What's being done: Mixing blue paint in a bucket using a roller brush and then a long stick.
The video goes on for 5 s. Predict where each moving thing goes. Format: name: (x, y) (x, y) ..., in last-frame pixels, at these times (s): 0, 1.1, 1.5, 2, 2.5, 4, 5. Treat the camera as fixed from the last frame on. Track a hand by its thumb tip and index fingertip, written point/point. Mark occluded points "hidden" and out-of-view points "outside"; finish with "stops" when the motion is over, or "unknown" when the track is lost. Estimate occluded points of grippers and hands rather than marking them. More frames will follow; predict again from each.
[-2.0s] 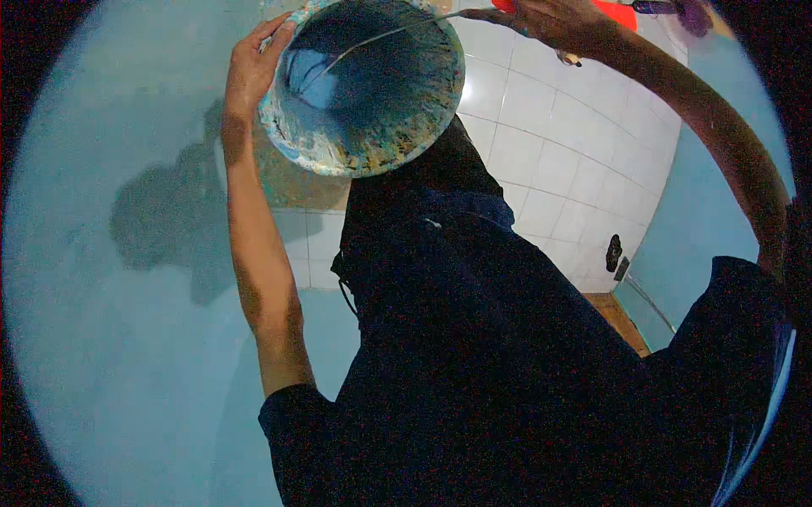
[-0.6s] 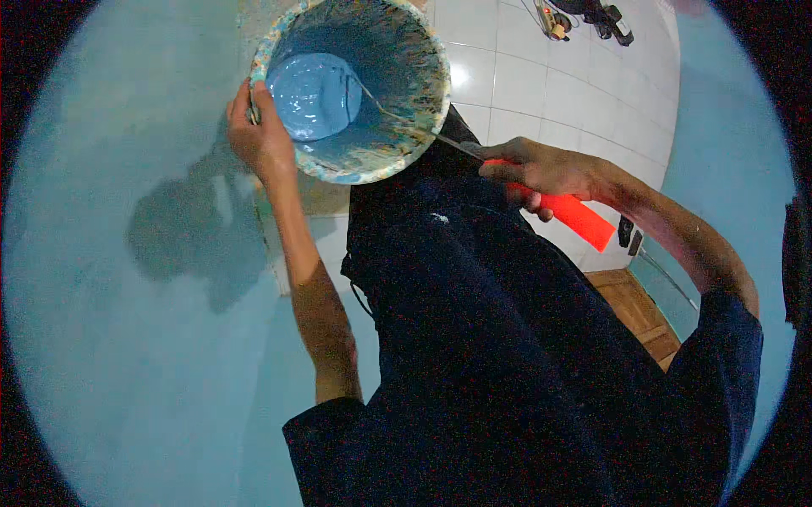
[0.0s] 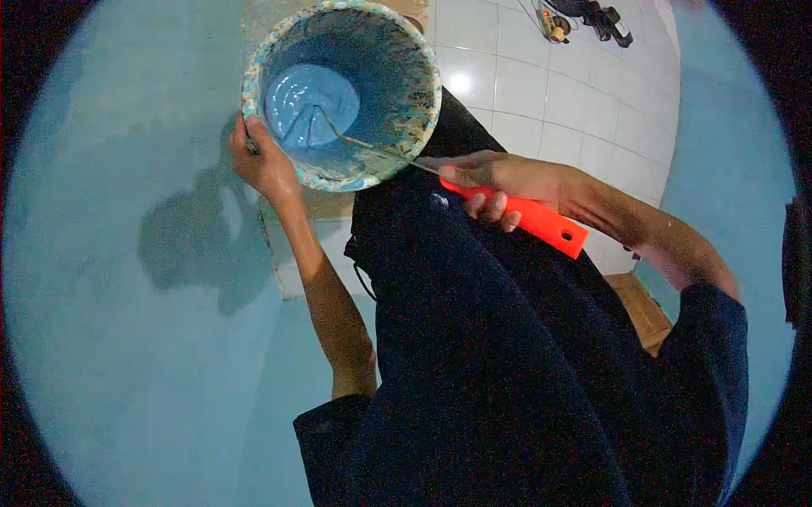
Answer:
paint-splattered bucket: (341, 96) (371, 97) (391, 111) (401, 119) (405, 115) (392, 115) (359, 116)
paint roller with orange handle: (425, 167) (449, 136) (467, 139) (483, 119) (482, 107) (490, 115) (421, 195)
left hand: (254, 118)/(245, 117) (266, 93)/(256, 84) (317, 67)/(304, 51) (348, 59)/(336, 44) (349, 55)/(341, 38) (324, 64)/(312, 49) (278, 127)/(269, 118)
right hand: (448, 174)/(436, 177) (506, 168)/(475, 143) (531, 172)/(501, 152) (570, 157)/(560, 140) (570, 126)/(567, 118) (551, 168)/(547, 155) (447, 211)/(439, 205)

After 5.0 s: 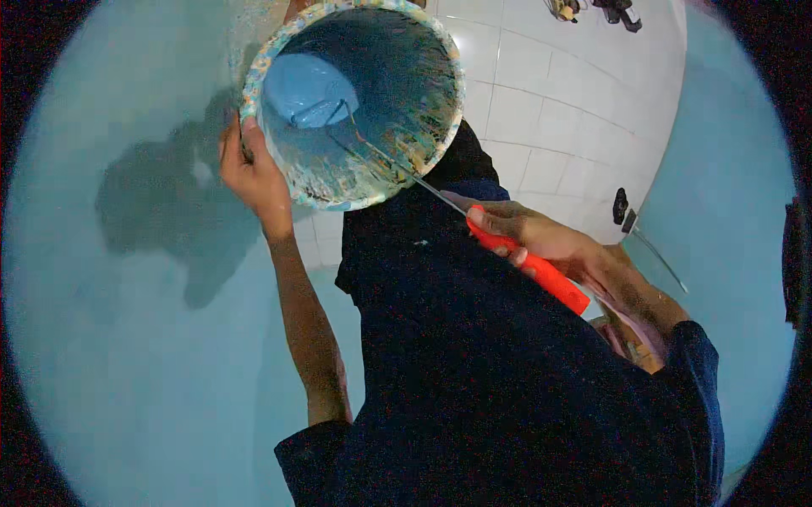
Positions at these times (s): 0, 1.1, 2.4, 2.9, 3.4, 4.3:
paint roller with orange handle: (438, 194) (463, 98) (443, 131) (460, 90) (453, 47) outside
left hand: (254, 123)/(242, 113) (239, 102)/(227, 99) (248, 103)/(237, 100) (244, 102)/(230, 99) (242, 98)/(229, 91) (276, 73)/(263, 67)
right hand: (475, 211)/(457, 204) (555, 119)/(538, 102) (534, 177)/(494, 148) (548, 106)/(499, 87) (529, 48)/(504, 19) outside

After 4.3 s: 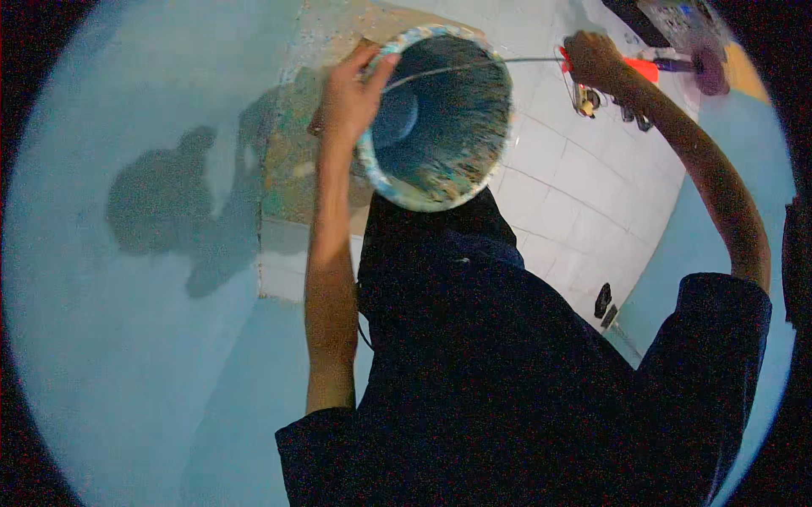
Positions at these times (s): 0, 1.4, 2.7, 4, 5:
paint-splattered bucket: (434, 118) (426, 94) (428, 105) (416, 103) (412, 106)
paint roller with orange handle: (507, 60) (494, 184) (510, 80) (470, 205) (429, 201)
left hand: (394, 61)/(380, 52) (355, 58)/(339, 52) (347, 57)/(331, 54) (322, 81)/(316, 76) (318, 68)/(317, 77)
right hand: (572, 60)/(573, 50) (521, 244)/(536, 262) (586, 103)/(565, 84) (507, 237)/(488, 217) (443, 247)/(435, 218)

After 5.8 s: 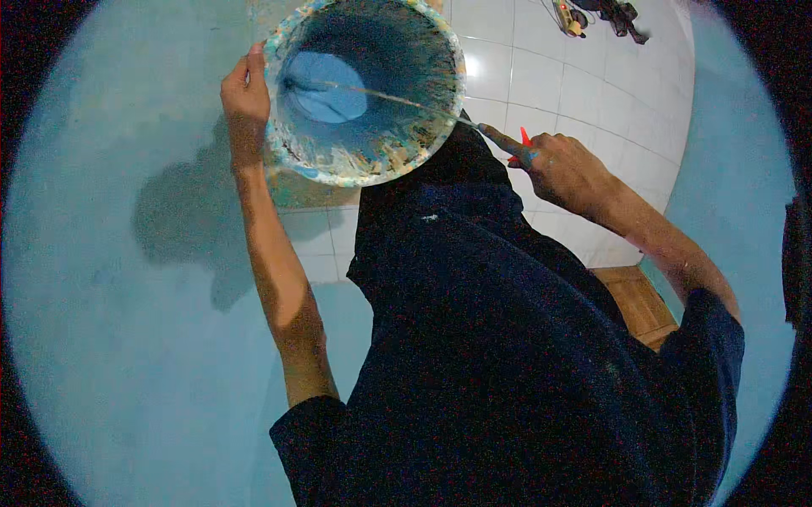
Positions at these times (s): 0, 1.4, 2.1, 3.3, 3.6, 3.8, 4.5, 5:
paint-splattered bucket: (363, 89) (310, 73) (330, 70) (359, 87) (361, 87) (363, 85) (360, 82) (367, 86)
paint roller with orange handle: (450, 117) (328, 164) (372, 150) (414, 129) (424, 128) (426, 127) (431, 109) (448, 69)
left hand: (257, 52)/(264, 57) (236, 116)/(233, 105) (239, 90)/(238, 82) (280, 60)/(279, 52) (281, 59)/(281, 52) (283, 60)/(281, 53) (288, 57)/(289, 48) (299, 51)/(300, 41)
right hand: (531, 161)/(494, 132) (332, 201)/(341, 188) (395, 193)/(390, 172) (475, 182)/(450, 144) (484, 175)/(458, 146) (494, 175)/(466, 144) (519, 159)/(482, 123) (528, 88)/(490, 70)

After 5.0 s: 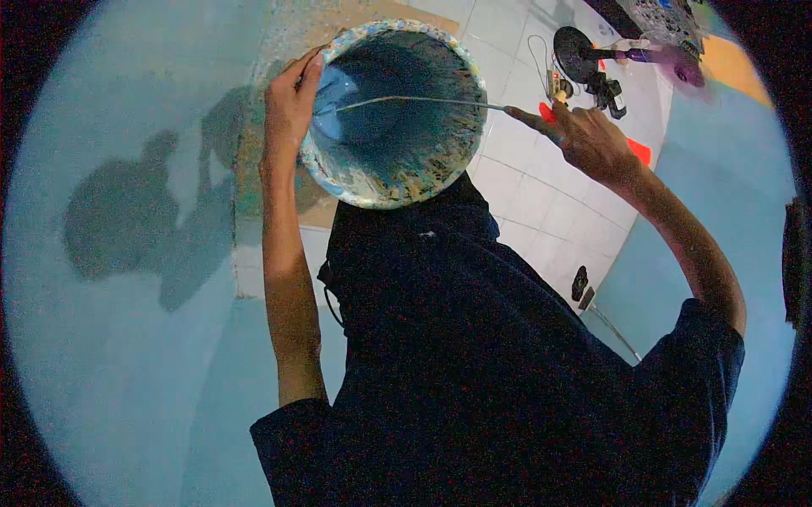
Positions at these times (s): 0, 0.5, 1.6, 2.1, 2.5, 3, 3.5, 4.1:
paint roller with orange handle: (482, 104) (475, 115) (461, 188) (452, 173) (454, 170) (456, 175) (453, 180) (446, 179)
right hand: (563, 130)/(529, 109) (550, 162)/(524, 134) (496, 254)/(481, 224) (504, 246)/(495, 206) (493, 233)/(490, 209) (498, 241)/(490, 204) (497, 254)/(487, 216) (472, 258)/(472, 233)

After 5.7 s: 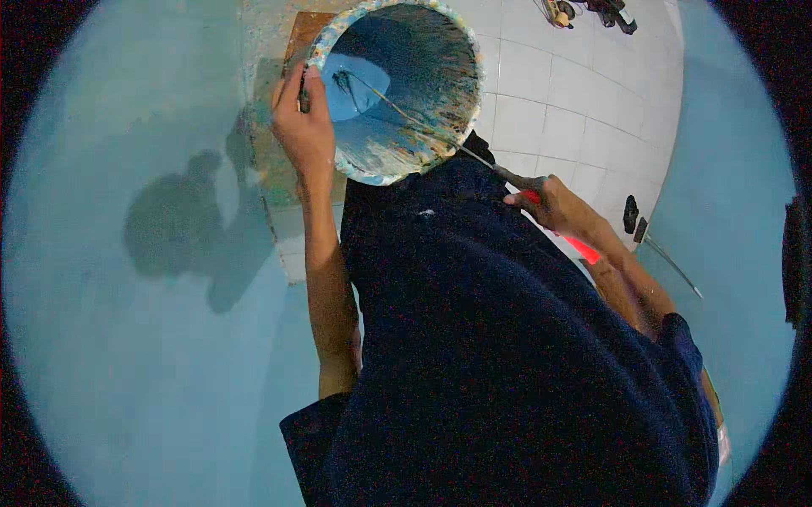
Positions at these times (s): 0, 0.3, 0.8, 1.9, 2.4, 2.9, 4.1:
paint roller with orange handle: (464, 150) (466, 142) (470, 135) (477, 135) (479, 74) (476, 95) (471, 172)
right hand: (511, 200)/(505, 181) (509, 200)/(502, 171) (511, 191)/(502, 158) (524, 191)/(513, 161) (550, 105)/(538, 92) (542, 145)/(514, 111) (502, 195)/(482, 187)

